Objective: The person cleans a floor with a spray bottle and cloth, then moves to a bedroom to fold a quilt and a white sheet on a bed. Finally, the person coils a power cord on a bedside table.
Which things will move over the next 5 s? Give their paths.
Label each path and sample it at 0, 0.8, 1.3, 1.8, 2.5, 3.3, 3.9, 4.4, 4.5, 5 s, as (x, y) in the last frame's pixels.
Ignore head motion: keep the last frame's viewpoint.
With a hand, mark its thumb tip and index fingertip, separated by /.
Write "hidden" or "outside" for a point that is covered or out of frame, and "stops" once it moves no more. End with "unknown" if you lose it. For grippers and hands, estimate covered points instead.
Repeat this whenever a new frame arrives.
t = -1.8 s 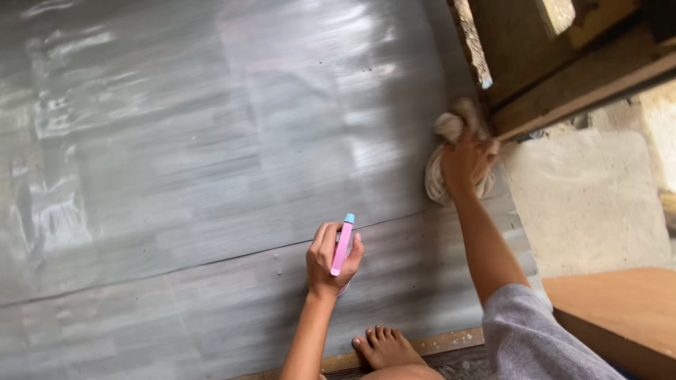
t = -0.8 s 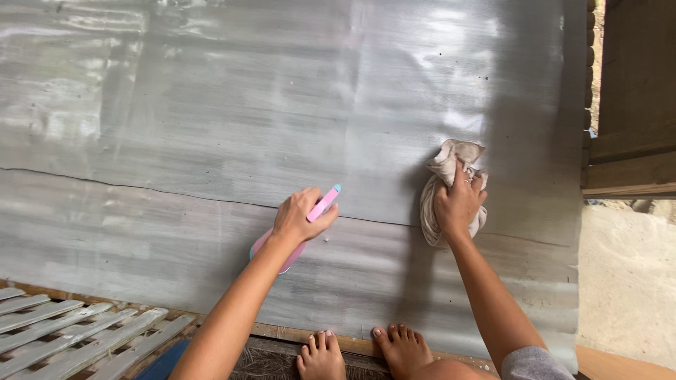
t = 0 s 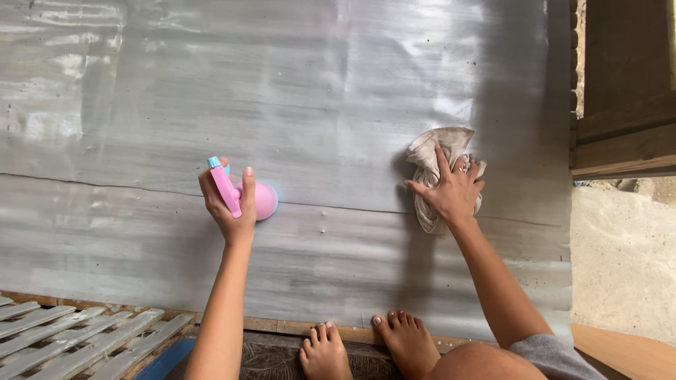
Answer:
beige cleaning cloth: (441, 176) (410, 157) (366, 123) (402, 93) (519, 201) (476, 254) (487, 271) (481, 277) (541, 291) (551, 310)
left hand: (252, 172)/(226, 165) (338, 200)/(299, 191) (335, 196)/(297, 190) (332, 194)/(298, 190) (338, 200)/(304, 194) (340, 229)/(337, 203) (368, 222)/(375, 195) (396, 234)/(412, 211) (401, 238)/(418, 218) (406, 241)/(422, 212)
right hand: (407, 187)/(437, 147) (388, 157)/(400, 125) (364, 127)/(371, 99) (389, 90)/(407, 59) (507, 199)/(533, 178) (470, 254)/(485, 223) (480, 267)/(503, 244) (477, 274)/(497, 256) (537, 283)/(561, 272) (544, 297)/(575, 288)

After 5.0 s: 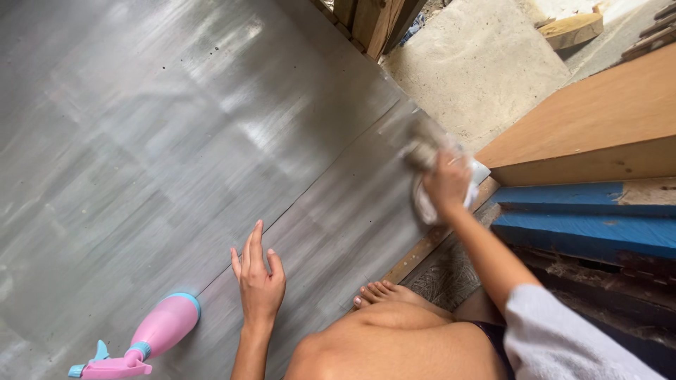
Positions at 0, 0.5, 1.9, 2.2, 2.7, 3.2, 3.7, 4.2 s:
pink spray bottle: (153, 336) (153, 336) (153, 336) (160, 345) outside outside outside outside
beige cleaning cloth: (435, 171) (434, 165) (325, 220) (320, 228) (316, 230) (278, 268) (210, 374) (275, 344)
left hand: (269, 252)/(257, 221) (278, 246)/(267, 215) (179, 342)/outside (107, 368)/(96, 363) outside outside outside outside
right hand: (425, 165)/(433, 141) (421, 162)/(436, 138) (330, 234)/(301, 224) (331, 236)/(299, 231) (325, 238)/(296, 232) (295, 279)/(262, 286) (230, 376)/outside (287, 346)/(277, 368)

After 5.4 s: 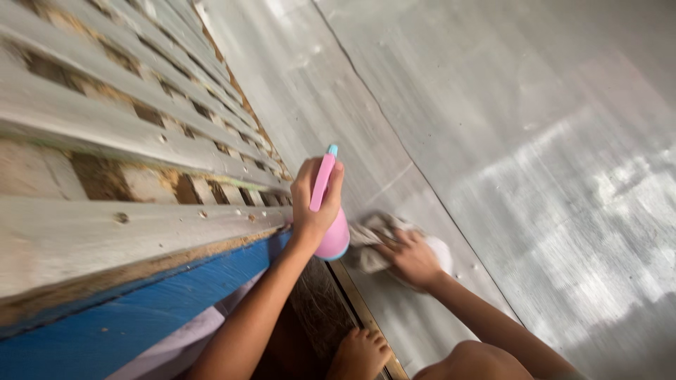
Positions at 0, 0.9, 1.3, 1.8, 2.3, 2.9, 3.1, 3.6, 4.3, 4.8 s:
pink spray bottle: (328, 216) (523, 222) hidden hidden hidden hidden hidden hidden hidden outside
beige cleaning cloth: (396, 245) (622, 251) outside hidden hidden hidden hidden hidden outside outside
left hand: (340, 166)/(336, 170) (636, 104)/(588, 111) unknown
right hand: (392, 271)/(375, 242) outside outside unknown

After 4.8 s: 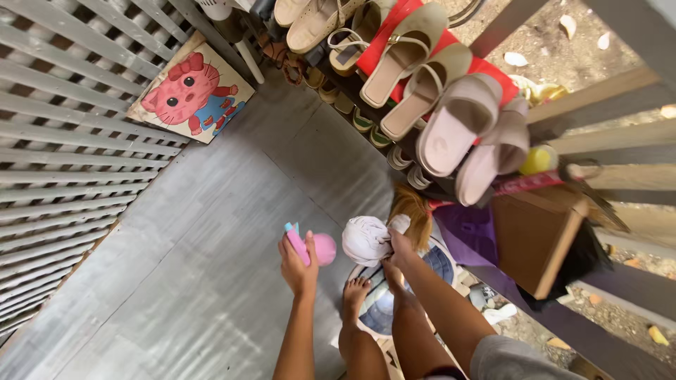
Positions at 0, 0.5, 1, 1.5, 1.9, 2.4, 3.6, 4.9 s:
pink spray bottle: (313, 248) (313, 238) (292, 292) outside outside outside outside hidden
beige cleaning cloth: (370, 239) (376, 161) (376, 161) (376, 161) hidden hidden hidden hidden
left hand: (310, 234)/(291, 230) (311, 229)/(296, 227) (282, 279)/(262, 278) outside outside outside outside outside
right hand: (386, 225)/(381, 231) (388, 182)/(387, 183) (370, 251)/(360, 244) outside outside outside outside outside

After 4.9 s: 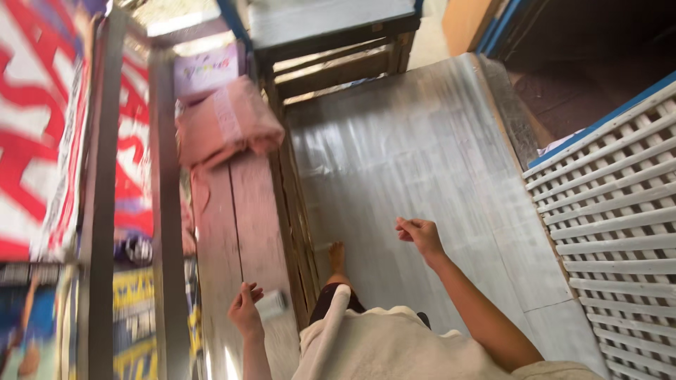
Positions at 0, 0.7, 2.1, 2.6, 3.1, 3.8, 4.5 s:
left hand: (245, 285)/(253, 284) (373, 34)/(376, 32) outside outside outside outside outside
right hand: (398, 223)/(396, 232) (463, 106)/(465, 106) outside outside outside outside outside

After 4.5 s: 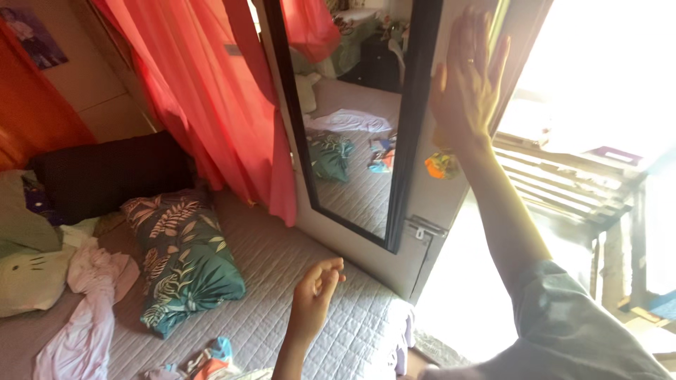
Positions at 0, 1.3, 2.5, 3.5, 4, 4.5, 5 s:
cream quilt with orange and blue stripes: (206, 365) (206, 365) outside outside outside outside (42, 376)
left hand: (335, 272)/(341, 263) outside outside outside outside outside outside
right hand: (446, 63)/(465, 15) outside outside outside outside outside outside

